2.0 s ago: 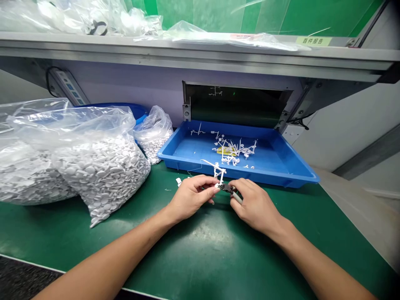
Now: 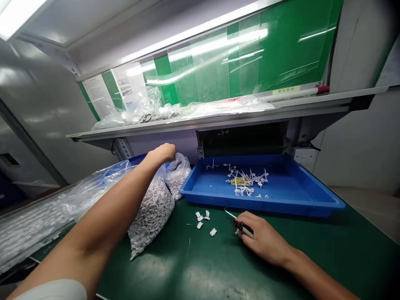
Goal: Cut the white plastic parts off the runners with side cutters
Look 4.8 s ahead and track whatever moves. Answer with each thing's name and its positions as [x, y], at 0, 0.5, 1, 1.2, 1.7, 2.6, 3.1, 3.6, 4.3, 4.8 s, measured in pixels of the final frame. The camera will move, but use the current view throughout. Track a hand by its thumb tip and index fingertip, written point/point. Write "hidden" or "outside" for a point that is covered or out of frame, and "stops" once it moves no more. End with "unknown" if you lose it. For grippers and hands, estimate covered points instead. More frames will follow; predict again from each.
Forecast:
side cutters: [241, 227] [251, 207] [249, 212] [248, 211] [250, 216] [240, 224] [389, 191] [260, 200] [249, 218] [250, 220]
white plastic runner: [234, 219] [243, 204] [236, 195] [236, 196] [237, 198] [234, 224] outside hidden hidden hidden
white plastic runner: hidden hidden hidden hidden hidden hidden hidden [250, 184] [237, 198] [239, 201]
left hand: [178, 157]/[176, 157] [250, 212]/[248, 222] [237, 210]/[240, 207] [235, 212]/[240, 206] [236, 215]/[244, 210] [214, 194]/[216, 198] [234, 177]/[231, 173] [247, 196]/[249, 202] [237, 214]/[243, 215] [236, 217]/[243, 216]
right hand: [244, 231]/[238, 229] [248, 215]/[243, 202] [258, 220]/[249, 213] [259, 221]/[250, 214] [258, 222]/[255, 223] [243, 231]/[240, 226] [399, 178]/[392, 173] [256, 207]/[251, 198] [256, 224]/[250, 217] [256, 226]/[250, 220]

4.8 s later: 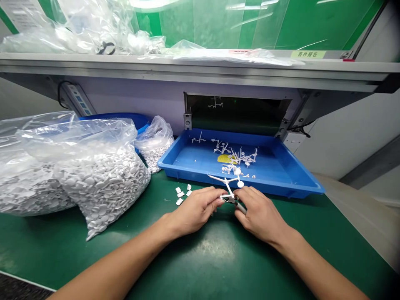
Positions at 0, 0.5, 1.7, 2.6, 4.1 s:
side cutters: [234, 202] [243, 201] [240, 193] [236, 199] [237, 195]
white plastic runner: [227, 182] [206, 191] [227, 203] [224, 204] [223, 227]
left hand: [223, 201]/[230, 199] [199, 208]/[203, 211] [221, 202]/[229, 194] [223, 197]/[228, 193] [187, 133]/[190, 133]
right hand: [240, 208]/[234, 202] [244, 209]/[244, 213] [229, 201]/[229, 205] [240, 208]/[231, 198] [241, 203]/[238, 204]

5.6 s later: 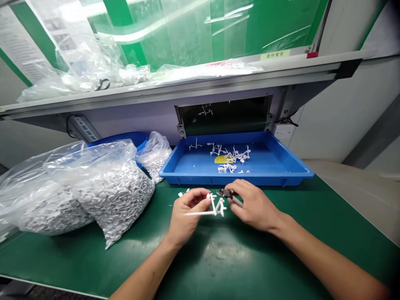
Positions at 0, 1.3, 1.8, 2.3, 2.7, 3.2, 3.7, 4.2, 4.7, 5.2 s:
side cutters: [229, 194] [240, 186] [239, 192] [238, 198] [236, 202] [241, 194] [238, 198] [238, 204] stops
white plastic runner: [212, 208] [264, 255] hidden hidden hidden hidden hidden hidden hidden hidden
white plastic runner: hidden hidden hidden hidden hidden [216, 107] [225, 187] [222, 185] [224, 188] [223, 191]
left hand: [213, 198]/[210, 193] [213, 197]/[212, 195] [49, 152]/[57, 149] [168, 156]/[174, 158] [203, 113]/[200, 111] [219, 119]/[216, 122] [224, 200]/[229, 202] [218, 200]/[225, 197] [218, 203]/[226, 199] [219, 201]/[227, 200]
right hand: [230, 199]/[224, 194] [242, 194]/[237, 194] unknown

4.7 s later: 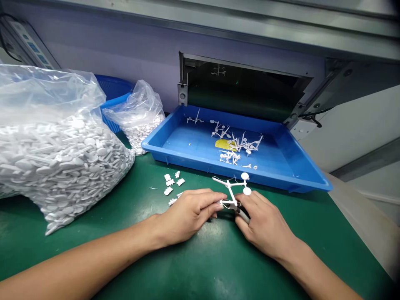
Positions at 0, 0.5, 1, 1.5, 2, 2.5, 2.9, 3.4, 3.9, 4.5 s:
side cutters: [238, 211] [237, 210] [247, 205] [268, 186] [248, 202] [242, 207] [238, 203] [248, 195] [240, 209] [289, 182]
white plastic runner: [231, 187] [230, 193] [227, 210] [241, 203] [235, 204] [236, 209] [236, 212] [244, 212] [235, 226] [252, 183]
left hand: [220, 207]/[231, 202] [222, 206]/[232, 204] [202, 189]/[205, 184] [236, 221]/[237, 212] [227, 198]/[232, 195] [227, 202]/[233, 197] [227, 203]/[234, 199] [224, 197]/[229, 193] unknown
right hand: [241, 214]/[234, 205] [242, 216]/[238, 219] [242, 214]/[235, 197] [253, 199]/[253, 195] [250, 207]/[242, 198] [244, 213]/[236, 204] [241, 212]/[235, 205] [251, 203]/[254, 210] [240, 217]/[235, 206] [266, 191]/[263, 183]

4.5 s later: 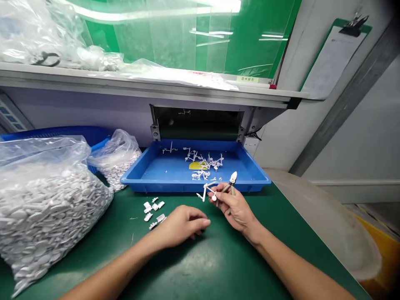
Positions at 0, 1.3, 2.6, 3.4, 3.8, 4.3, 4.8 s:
side cutters: [231, 184] [213, 204] [219, 202] [216, 207] [211, 210] [208, 214] [207, 212]
white plastic runner: [208, 191] [190, 192] [188, 198] [188, 198] [191, 197] [272, 169] hidden
round white plastic part: [214, 197] [193, 200] [199, 205] hidden hidden hidden hidden
left hand: [208, 219]/[208, 225] [196, 201]/[195, 200] [200, 205]/[200, 206] [134, 139]/[130, 141] [191, 192]/[180, 199] [257, 165]/[250, 164] [231, 152]/[228, 153]
right hand: [217, 194]/[218, 190] [214, 209]/[210, 206] [217, 207]/[216, 210] [217, 213]/[211, 210] [218, 218]/[214, 214] [216, 223]/[213, 216] [216, 222]/[213, 214]

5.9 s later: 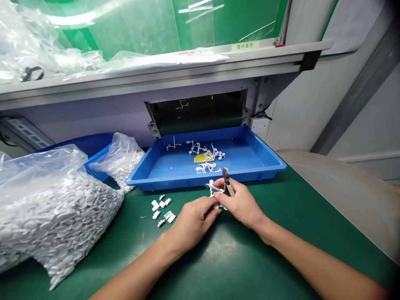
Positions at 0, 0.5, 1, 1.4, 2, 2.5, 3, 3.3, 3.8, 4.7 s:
side cutters: [228, 182] [222, 196] [219, 196] [219, 200] [221, 200] [221, 207] [206, 208] [228, 178] [228, 179] [220, 200]
white plastic runner: [216, 191] [212, 201] [196, 182] [200, 185] [202, 186] [206, 197] [207, 193] [212, 193] [209, 197] [202, 208]
left hand: [218, 209]/[222, 207] [213, 210]/[210, 206] [201, 199]/[201, 194] [203, 202]/[207, 196] [203, 202]/[208, 197] [195, 196]/[200, 190] [106, 137]/[105, 131] [191, 203]/[194, 200] [210, 204]/[212, 205] [200, 201]/[206, 191]
right hand: [218, 192]/[217, 187] [217, 202]/[213, 200] [225, 204]/[218, 198] [224, 206]/[217, 199] [225, 205]/[218, 201] [225, 212]/[225, 217] [214, 211]/[204, 204] [219, 191]/[213, 190] [223, 193]/[214, 188] [222, 205]/[215, 198]

